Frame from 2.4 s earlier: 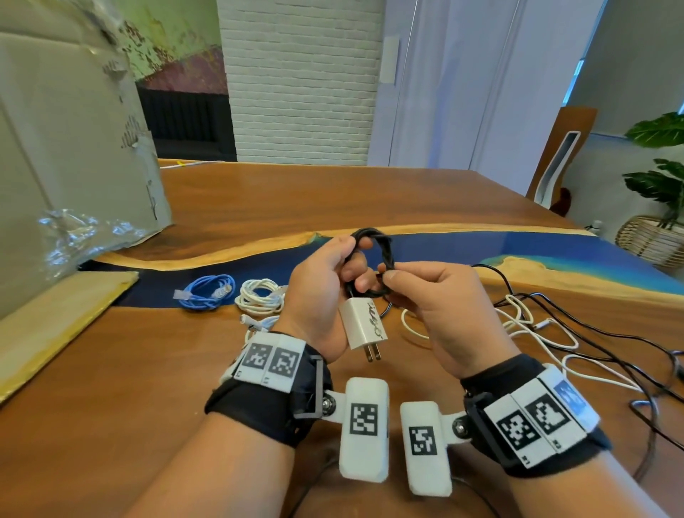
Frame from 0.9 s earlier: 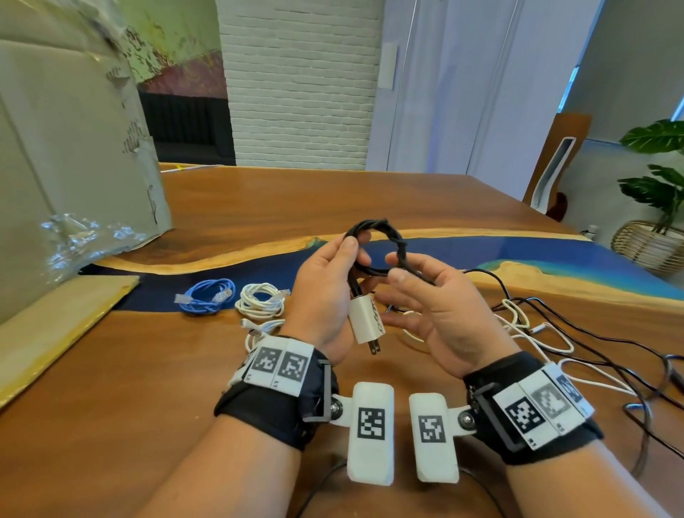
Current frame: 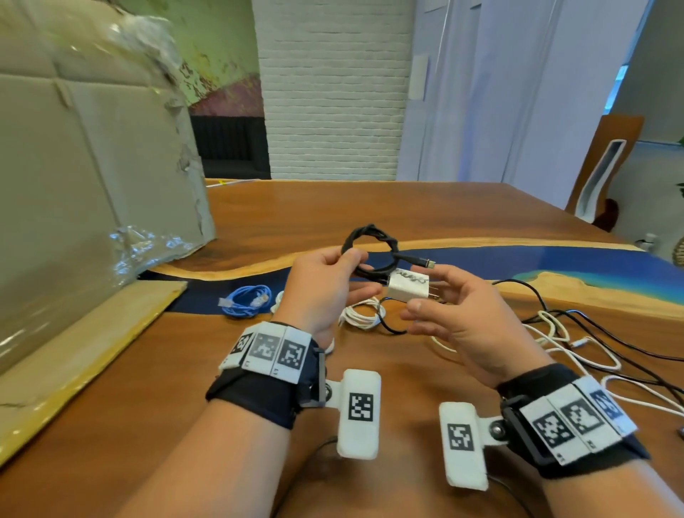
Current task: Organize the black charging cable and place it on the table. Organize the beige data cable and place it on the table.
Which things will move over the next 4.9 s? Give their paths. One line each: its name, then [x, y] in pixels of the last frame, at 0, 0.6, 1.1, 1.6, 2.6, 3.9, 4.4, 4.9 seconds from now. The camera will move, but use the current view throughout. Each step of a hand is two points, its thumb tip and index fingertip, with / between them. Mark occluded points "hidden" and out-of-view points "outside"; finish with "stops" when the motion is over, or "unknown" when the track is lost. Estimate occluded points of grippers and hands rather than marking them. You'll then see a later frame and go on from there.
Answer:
black charging cable with white plug: [374, 262] [225, 323] [236, 334] [237, 332] stops
beige data cable: [553, 336] [553, 336] [553, 336] [553, 336] [430, 306] [427, 316] [399, 338] [439, 312]
left hand: [356, 250]/[369, 255] [213, 306]/[221, 315] [230, 320]/[221, 318] [316, 261]/[319, 243] [374, 257]/[388, 248] [393, 272]/[405, 249] [374, 274]/[376, 271] [410, 275]/[426, 291]
right hand: [409, 304]/[413, 270] [453, 288]/[432, 255] [466, 277]/[450, 254] [487, 276]/[484, 269] [452, 318]/[456, 279] [429, 291]/[418, 260] [527, 236]/[502, 250] [465, 276]/[460, 269]

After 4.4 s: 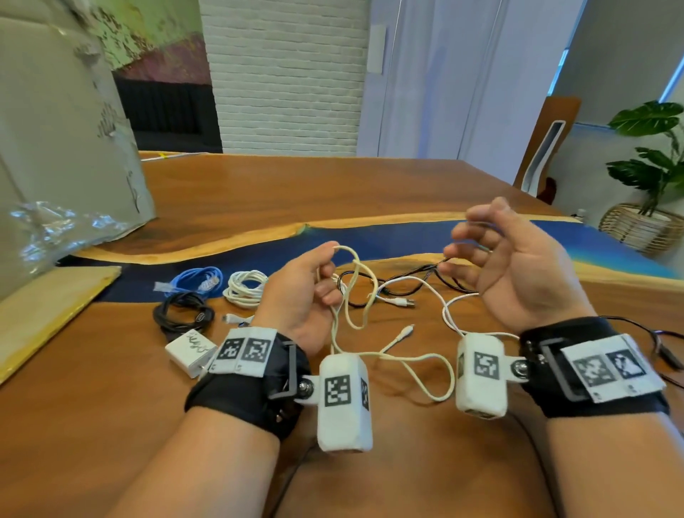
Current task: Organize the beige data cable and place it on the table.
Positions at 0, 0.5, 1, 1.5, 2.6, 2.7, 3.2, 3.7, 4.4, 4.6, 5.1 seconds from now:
beige data cable: [363, 315] [401, 285] [381, 223] [392, 244] [402, 260] [403, 282] [387, 274] [416, 232] [352, 305] [359, 302] [403, 284]
left hand: [335, 249]/[337, 246] [374, 247]/[390, 264] [295, 203]/[322, 210] [342, 219]/[367, 232] [378, 245]/[402, 254] [391, 256]/[401, 277] [386, 250]/[373, 282] [380, 260]/[364, 297] [324, 223]/[342, 208] [344, 234]/[365, 225] [388, 260]/[420, 291]
right hand: [489, 204]/[465, 218] [429, 248]/[425, 240] [482, 225]/[473, 214] [380, 277]/[373, 253] [381, 295]/[378, 206] [382, 284]/[362, 239] [384, 274]/[373, 242] [458, 221]/[444, 201] [363, 324]/[352, 339] [381, 300]/[365, 299] [420, 267]/[407, 254]

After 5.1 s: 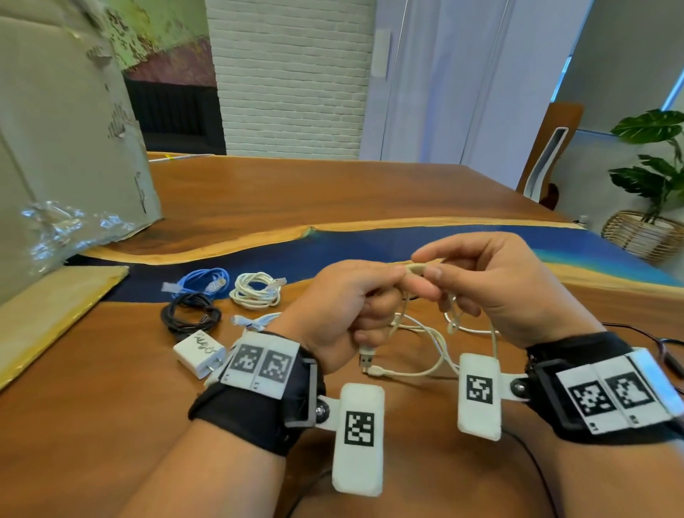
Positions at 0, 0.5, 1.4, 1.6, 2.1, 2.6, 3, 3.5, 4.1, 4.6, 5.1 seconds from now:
beige data cable: [411, 288] [402, 271] [363, 277] [372, 280] [404, 286] [420, 299] [444, 261] [398, 260] [390, 276] [387, 262] [372, 261]
left hand: [397, 264]/[429, 296] [356, 236]/[388, 233] [318, 224]/[334, 209] [350, 231]/[358, 210] [393, 261]/[417, 261] [400, 261]/[404, 305] [372, 249]/[376, 285] [367, 242]/[382, 268] [369, 236]/[384, 260] [361, 224]/[403, 212] [373, 234]/[382, 202]
right hand: [430, 272]/[416, 259] [416, 278]/[413, 298] [388, 317]/[372, 321] [385, 310]/[378, 319] [424, 297]/[413, 271] [442, 249]/[439, 278] [508, 201]/[504, 233] [451, 249]/[437, 243] [403, 266]/[395, 243] [403, 271]/[380, 269] [391, 298]/[416, 324]

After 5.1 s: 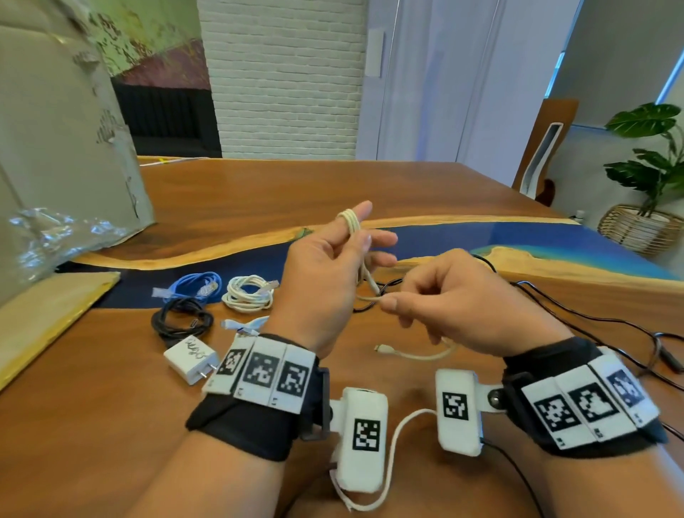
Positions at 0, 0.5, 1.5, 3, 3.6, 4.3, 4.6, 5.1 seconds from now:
beige data cable: [361, 262] [398, 286] [383, 269] [352, 266] [400, 309] [369, 277] [371, 276] [379, 274]
left hand: [362, 234]/[371, 202] [401, 284]/[393, 303] [360, 240]/[375, 260] [339, 241]/[357, 219] [395, 264]/[407, 320] [351, 234]/[366, 274] [357, 234]/[374, 270] [371, 239]/[378, 277]
right hand: [380, 299]/[406, 325] [429, 270]/[420, 270] [434, 236]/[431, 228] [367, 322]/[409, 356] [414, 268]/[402, 268] [376, 274]/[363, 269] [377, 267]/[387, 245] [376, 282]/[383, 241]

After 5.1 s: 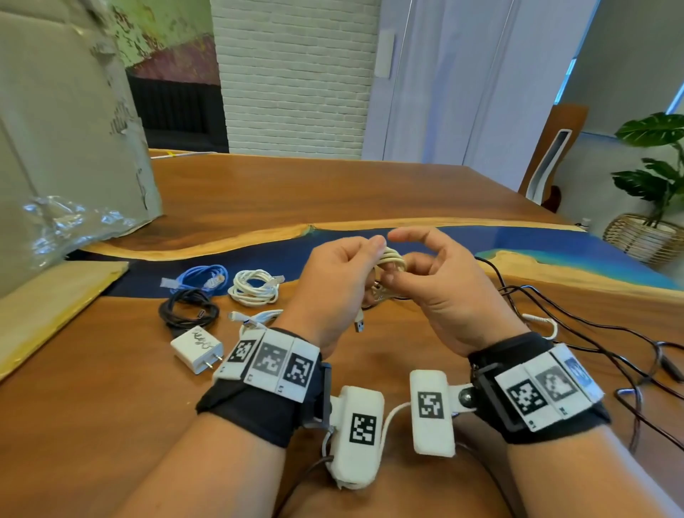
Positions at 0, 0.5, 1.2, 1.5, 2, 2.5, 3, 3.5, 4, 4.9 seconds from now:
beige data cable: [385, 272] [391, 270] [376, 277] [378, 269] [371, 269] [372, 270] [391, 262] [391, 260] [363, 263] [342, 333]
left hand: [379, 237]/[384, 275] [377, 234]/[379, 270] [369, 244]/[380, 264] [362, 229]/[377, 245] [350, 227]/[370, 247] [360, 229]/[387, 253] [372, 248]/[384, 234] [373, 247]/[381, 235] [354, 251]/[359, 244] [418, 322]/[382, 333]
right hand: [382, 280]/[390, 240] [405, 257]/[401, 241] [432, 251]/[419, 244] [408, 269]/[400, 262] [382, 267]/[368, 264] [378, 267]/[372, 246] [402, 254]/[402, 242] [379, 279]/[387, 239] [420, 239]/[420, 228] [440, 243]/[436, 235]

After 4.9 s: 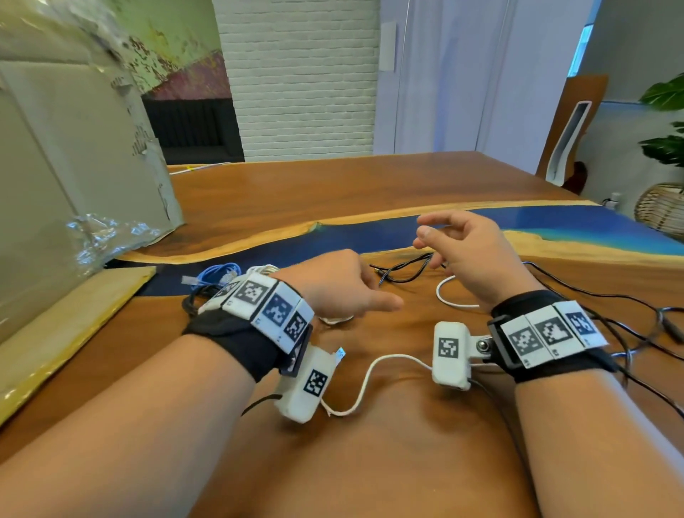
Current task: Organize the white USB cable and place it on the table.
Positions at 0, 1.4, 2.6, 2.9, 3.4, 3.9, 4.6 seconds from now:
white USB cable: [378, 361] [375, 265] [376, 267] [356, 255] [342, 277] [366, 232] [338, 263]
left hand: [405, 297]/[375, 311] [363, 247]/[359, 277] [369, 270]/[397, 293] [329, 226]/[359, 218] [315, 226]/[326, 209] [345, 230]/[385, 245] [341, 240]/[360, 242]
right hand: [423, 224]/[420, 218] [380, 240]/[363, 238] [401, 245]/[411, 248] [385, 258]/[369, 257] [360, 296]/[349, 275] [438, 227]/[423, 223] [376, 257]/[365, 262]

